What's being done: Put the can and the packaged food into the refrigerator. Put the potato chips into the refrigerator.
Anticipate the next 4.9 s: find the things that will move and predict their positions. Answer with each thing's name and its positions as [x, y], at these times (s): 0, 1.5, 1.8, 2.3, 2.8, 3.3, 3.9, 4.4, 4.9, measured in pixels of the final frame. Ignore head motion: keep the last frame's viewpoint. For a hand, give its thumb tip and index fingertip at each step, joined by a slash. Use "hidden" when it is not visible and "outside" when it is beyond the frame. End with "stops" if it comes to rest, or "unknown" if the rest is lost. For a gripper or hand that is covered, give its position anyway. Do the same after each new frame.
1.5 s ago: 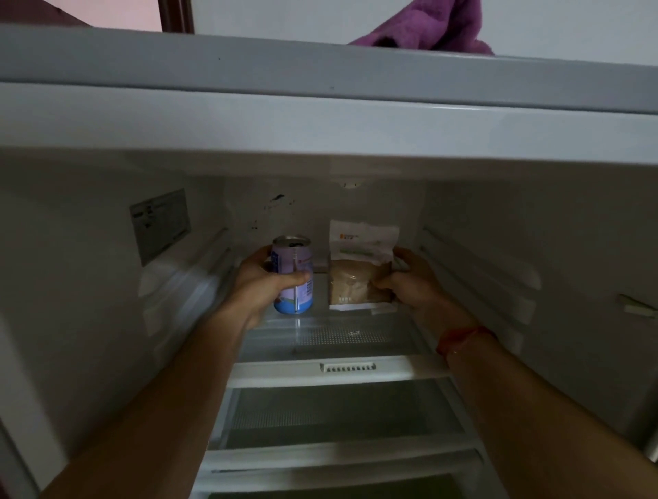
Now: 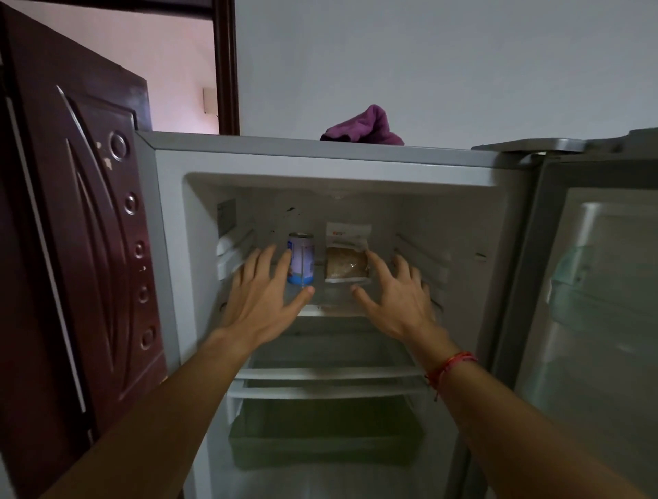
right hand: [354, 285]/[370, 249] outside unknown

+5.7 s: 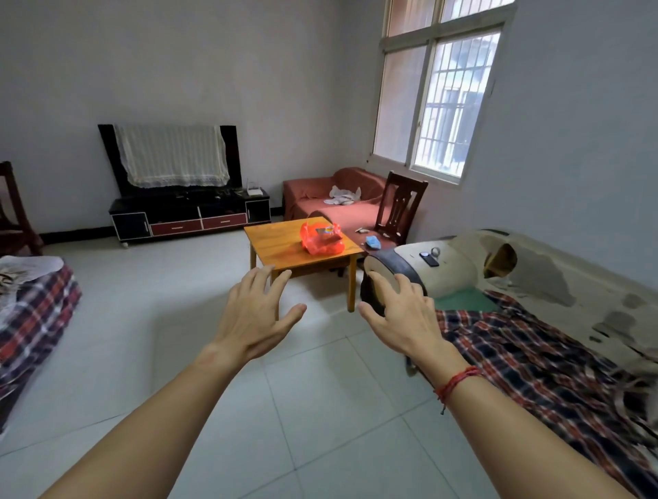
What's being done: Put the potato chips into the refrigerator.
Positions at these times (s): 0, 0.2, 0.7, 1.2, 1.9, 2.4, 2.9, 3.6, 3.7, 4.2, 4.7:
left hand: [301, 303]/[286, 275] [308, 274]/[296, 254] [304, 228]/[296, 219] [316, 211]/[309, 204] [324, 204]/[317, 201] [318, 206]/[313, 206] [320, 208]/[314, 210] [323, 225]/[318, 224] [324, 225]/[319, 226] [326, 231]/[317, 233] [327, 230]/[318, 232]
right hand: [361, 300]/[372, 270] [356, 274]/[365, 252] [337, 231]/[344, 218] [339, 215]/[345, 205] [343, 208]/[347, 201] [334, 208]/[338, 204] [331, 210]/[336, 207] [326, 222]/[329, 222] [328, 224]/[331, 224] [329, 229]/[333, 231] [327, 229]/[330, 226]

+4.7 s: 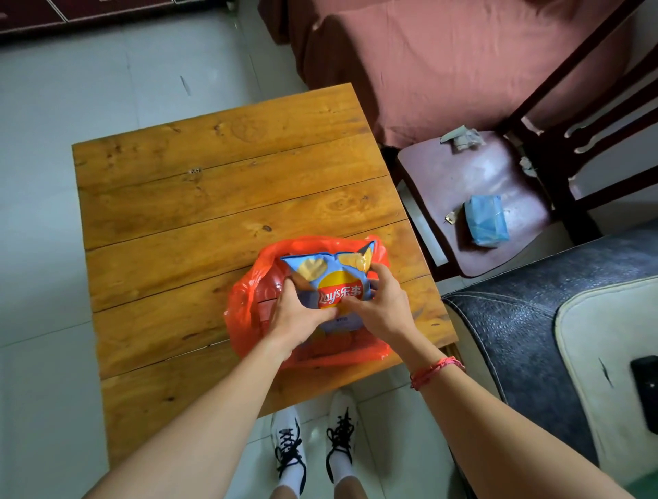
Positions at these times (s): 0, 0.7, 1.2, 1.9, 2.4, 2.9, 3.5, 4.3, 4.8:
blue Lay's potato chip bag: [332, 290] [295, 194] hidden hidden hidden hidden hidden hidden hidden
left hand: [340, 308]/[306, 283] [302, 232]/[235, 162] unknown
right hand: [342, 299]/[357, 269] [331, 235]/[332, 148] unknown

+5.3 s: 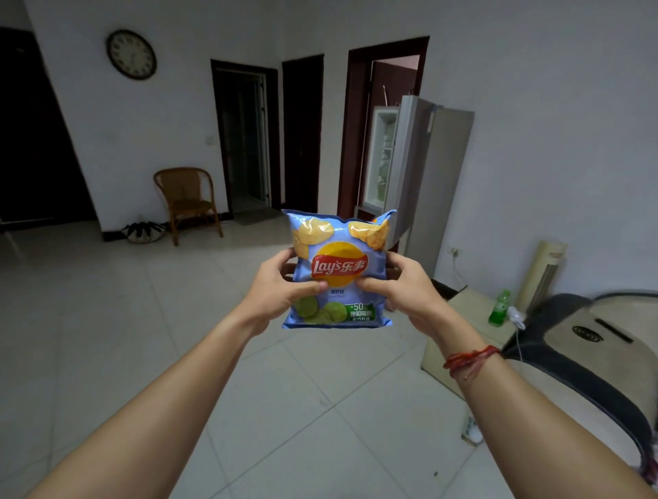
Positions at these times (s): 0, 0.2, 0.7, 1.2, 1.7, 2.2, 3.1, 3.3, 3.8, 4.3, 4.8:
blue Lay's potato chip bag: [338, 271] [327, 247] [300, 205] [303, 191] [312, 174] [315, 167] [352, 159] [362, 158] [378, 159] [374, 159] [371, 154]
left hand: [328, 284]/[315, 256] [318, 254]/[308, 236] [291, 207]/[287, 197] [297, 191]/[295, 183] [307, 173]/[304, 168] [311, 167]/[310, 162] [348, 160]/[351, 157] [357, 160]/[361, 156] [376, 164]/[383, 161] stops
right hand: [359, 285]/[361, 263] [342, 256]/[346, 238] [306, 207]/[311, 198] [309, 191]/[313, 186] [316, 174]/[319, 171] [318, 168]/[322, 166] [355, 162]/[360, 161] [364, 162]/[370, 161] [380, 166]/[386, 162] [375, 169]/[381, 165] [372, 163]/[378, 160]

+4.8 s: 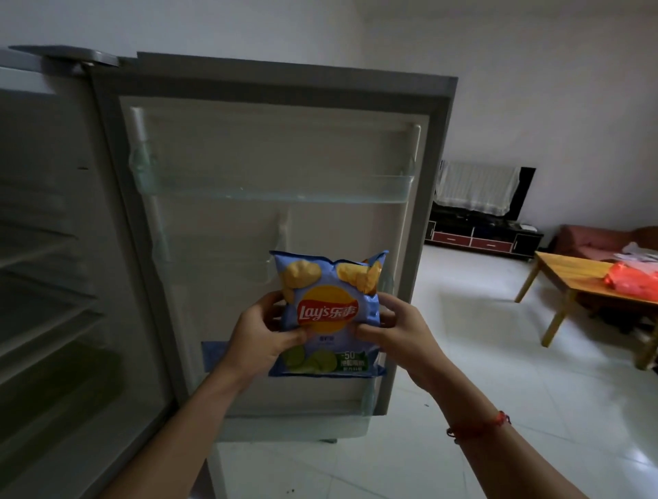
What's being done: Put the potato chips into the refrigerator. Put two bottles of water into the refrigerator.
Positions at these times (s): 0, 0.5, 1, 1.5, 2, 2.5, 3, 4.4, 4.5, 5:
blue Lay's potato chip bag: [328, 315] [350, 262] [352, 250] [346, 260] [355, 266] [355, 266] [355, 266] hidden hidden hidden
left hand: [316, 332]/[300, 299] [337, 261]/[322, 244] [338, 258]/[321, 232] [331, 272]/[315, 251] [348, 276]/[319, 238] [356, 306]/[315, 256] [442, 319]/[414, 267] outside outside outside
right hand: [352, 327]/[353, 298] [368, 265]/[368, 256] [365, 257]/[368, 243] [359, 271]/[368, 258] [377, 270]/[392, 240] [396, 301]/[410, 250] [484, 322]/[506, 272] outside outside outside

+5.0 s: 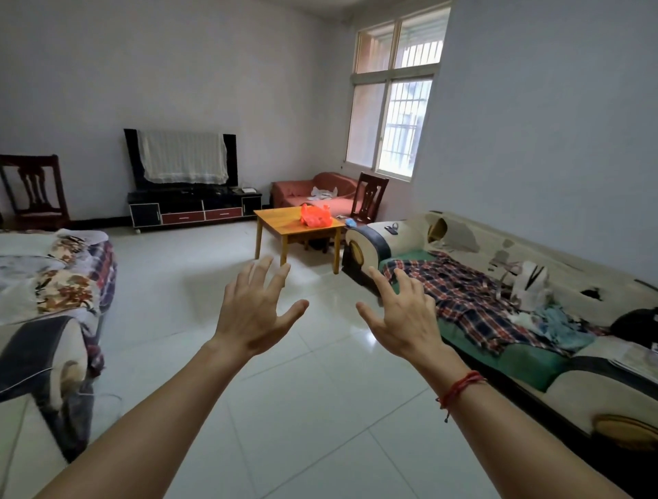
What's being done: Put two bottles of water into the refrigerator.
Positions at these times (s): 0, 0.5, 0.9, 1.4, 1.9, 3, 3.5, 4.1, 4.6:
left hand: [304, 300]/[286, 265] [305, 248]/[296, 231] [322, 225]/[314, 215] [325, 201]/[317, 195] [316, 190]/[311, 185] [324, 181]/[319, 179] [317, 187]/[313, 184] [316, 189]/[311, 188] [315, 195]/[309, 197]
right hand: [360, 301]/[372, 264] [342, 251]/[353, 230] [349, 230]/[357, 216] [344, 208]/[350, 199] [332, 196]/[337, 189] [337, 188]/[340, 184] [329, 190]/[331, 185] [324, 191]/[325, 188] [321, 198]/[321, 197]

